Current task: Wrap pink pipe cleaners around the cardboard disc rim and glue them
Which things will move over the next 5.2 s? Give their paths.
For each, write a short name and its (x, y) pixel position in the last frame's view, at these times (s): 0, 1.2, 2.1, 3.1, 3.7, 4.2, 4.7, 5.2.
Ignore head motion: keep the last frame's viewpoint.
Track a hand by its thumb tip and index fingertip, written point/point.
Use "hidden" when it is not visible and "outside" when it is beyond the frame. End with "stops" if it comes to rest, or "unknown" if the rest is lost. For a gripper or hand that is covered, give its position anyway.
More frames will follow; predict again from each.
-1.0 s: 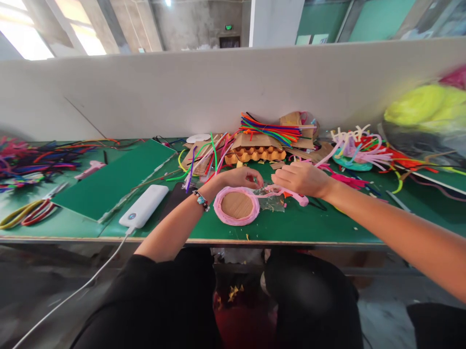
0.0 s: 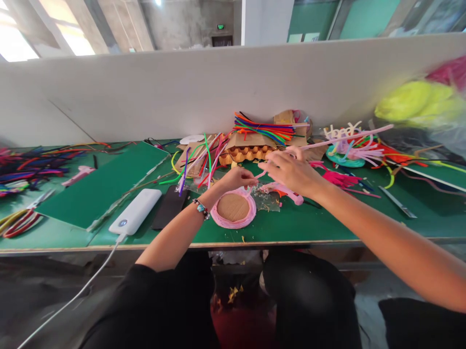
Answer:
cardboard disc with pink rim: (234, 207) (234, 207) (234, 207) (238, 204) (243, 212) (248, 219) stops
long pink pipe cleaner: (320, 144) (293, 145) (267, 160) (221, 157) (194, 178) (195, 177) (196, 182) (196, 182)
left hand: (258, 183)/(252, 187) (260, 187)/(254, 187) (250, 177)/(246, 181) (234, 173)/(236, 173) (227, 175)/(226, 178) (225, 176)/(223, 184) (230, 180)/(227, 189) (227, 176)/(226, 187)
right hand: (271, 171)/(262, 167) (263, 179)/(262, 183) (267, 158)/(266, 165) (238, 230)/(235, 221) (250, 202)/(250, 200) (226, 185)/(223, 186) (231, 185)/(228, 190) (230, 181)/(228, 182)

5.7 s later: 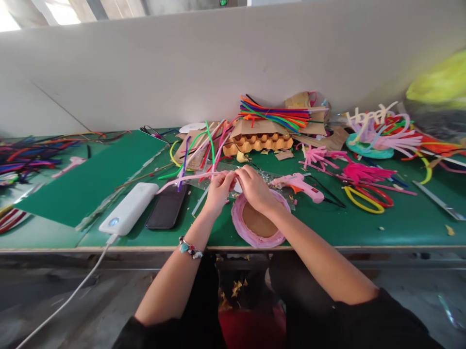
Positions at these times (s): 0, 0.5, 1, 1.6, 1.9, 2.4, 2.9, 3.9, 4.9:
long pink pipe cleaner: (194, 176) (150, 204) (188, 187) (197, 178) (183, 206) (196, 220) (188, 226) hidden (189, 223)
pink hot glue gun: (299, 183) (299, 183) (297, 182) (298, 176) (298, 178) (302, 170) (295, 172) (274, 181) (280, 179)
left hand: (235, 170)/(234, 183) (231, 175)/(233, 187) (229, 179)/(231, 188) (234, 185)/(235, 179) (239, 189)/(244, 199) (236, 189)/(242, 196) (235, 189)/(241, 196) unknown
right hand: (237, 176)/(231, 181) (237, 177)/(232, 178) (294, 188)/(303, 184) (297, 185)/(302, 178) (296, 183)/(300, 184) (305, 175)/(307, 181) (298, 186)/(303, 171) (283, 192)/(278, 178) (291, 191)/(285, 178)

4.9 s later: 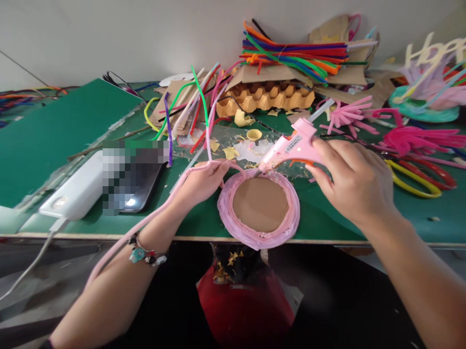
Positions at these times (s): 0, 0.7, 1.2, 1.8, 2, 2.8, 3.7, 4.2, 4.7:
pink hot glue gun: (299, 146) (304, 146) (308, 146) (300, 147) (302, 146) (311, 144) (317, 146) (322, 148) (324, 151)
right hand: (313, 164)/(305, 144) (318, 163)/(318, 143) (321, 159)/(327, 143) (311, 170)/(309, 141) (313, 169)/(311, 139) (328, 162)/(327, 142) (339, 161)/(335, 143) (341, 163)/(342, 143) (347, 166)/(346, 148)

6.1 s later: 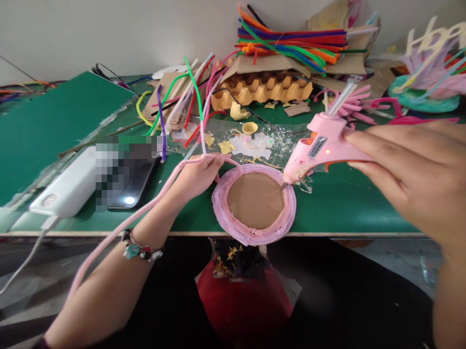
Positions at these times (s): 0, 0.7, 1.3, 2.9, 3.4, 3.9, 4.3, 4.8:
cardboard disc with pink rim: (255, 202) (255, 202) (255, 202) (250, 212) (253, 207) (263, 203) (275, 209) (278, 215)
long pink pipe cleaner: (151, 204) (151, 204) (151, 204) (32, 123) (360, 82) (405, 122) (364, 145) (351, 158)
pink hot glue gun: (323, 145) (323, 150) (320, 153) (309, 136) stops
left hand: (223, 156)/(232, 162) (223, 156)/(232, 163) (223, 157)/(231, 162) (237, 154)/(239, 168) (232, 165)/(237, 165) (222, 195)/(227, 192) (229, 214)/(231, 214) (234, 216)/(241, 212)
right hand: (351, 161)/(348, 142) (351, 168)/(343, 146) (345, 178)/(339, 148) (230, 178)/(207, 174) (283, 147)/(276, 148) (289, 166)/(287, 179) (273, 172)/(276, 178) (260, 176)/(262, 184)

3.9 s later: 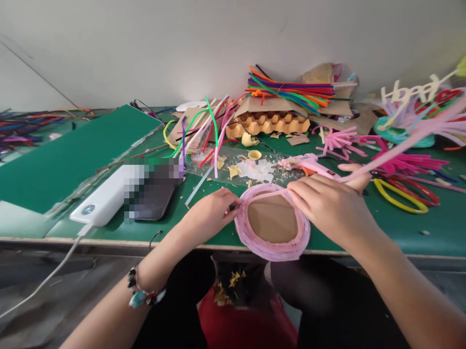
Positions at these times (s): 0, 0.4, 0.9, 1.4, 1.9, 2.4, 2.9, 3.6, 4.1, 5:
cardboard disc with pink rim: (272, 221) (284, 227) (287, 234) (288, 233) (287, 232) (287, 232) (285, 232) (284, 231) stops
long pink pipe cleaner: (379, 162) (353, 176) (344, 185) (345, 172) (350, 169) (351, 164) (359, 163) (355, 159) (359, 158) (354, 158)
left hand: (237, 211)/(241, 209) (244, 229)/(245, 229) (249, 231)/(255, 228) (249, 231)/(257, 221) (248, 231)/(256, 221) (253, 219)/(254, 218) (258, 215)/(256, 214) (257, 205)/(258, 205) stops
right hand: (296, 189)/(295, 200) (282, 193)/(285, 198) (272, 196)/(273, 203) (274, 198)/(271, 204) (283, 196)/(274, 200) (282, 197)/(275, 203) (282, 196)/(276, 203) (280, 195)/(273, 201) (283, 193)/(273, 198) (287, 195)/(281, 204)

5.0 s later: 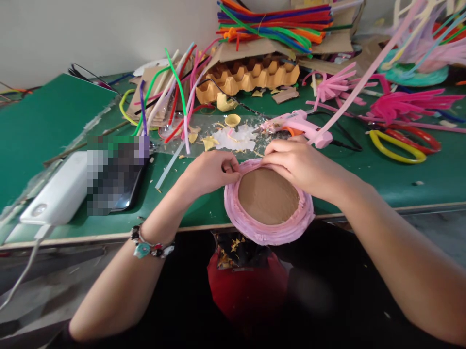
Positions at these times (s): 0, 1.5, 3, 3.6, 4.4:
long pink pipe cleaner: (349, 101) (344, 103) (306, 111) (323, 90) (332, 93)
left hand: (237, 176)/(237, 177) (250, 166)/(251, 160) (251, 172)/(250, 167) (247, 172)/(249, 167) (250, 172)/(258, 160)

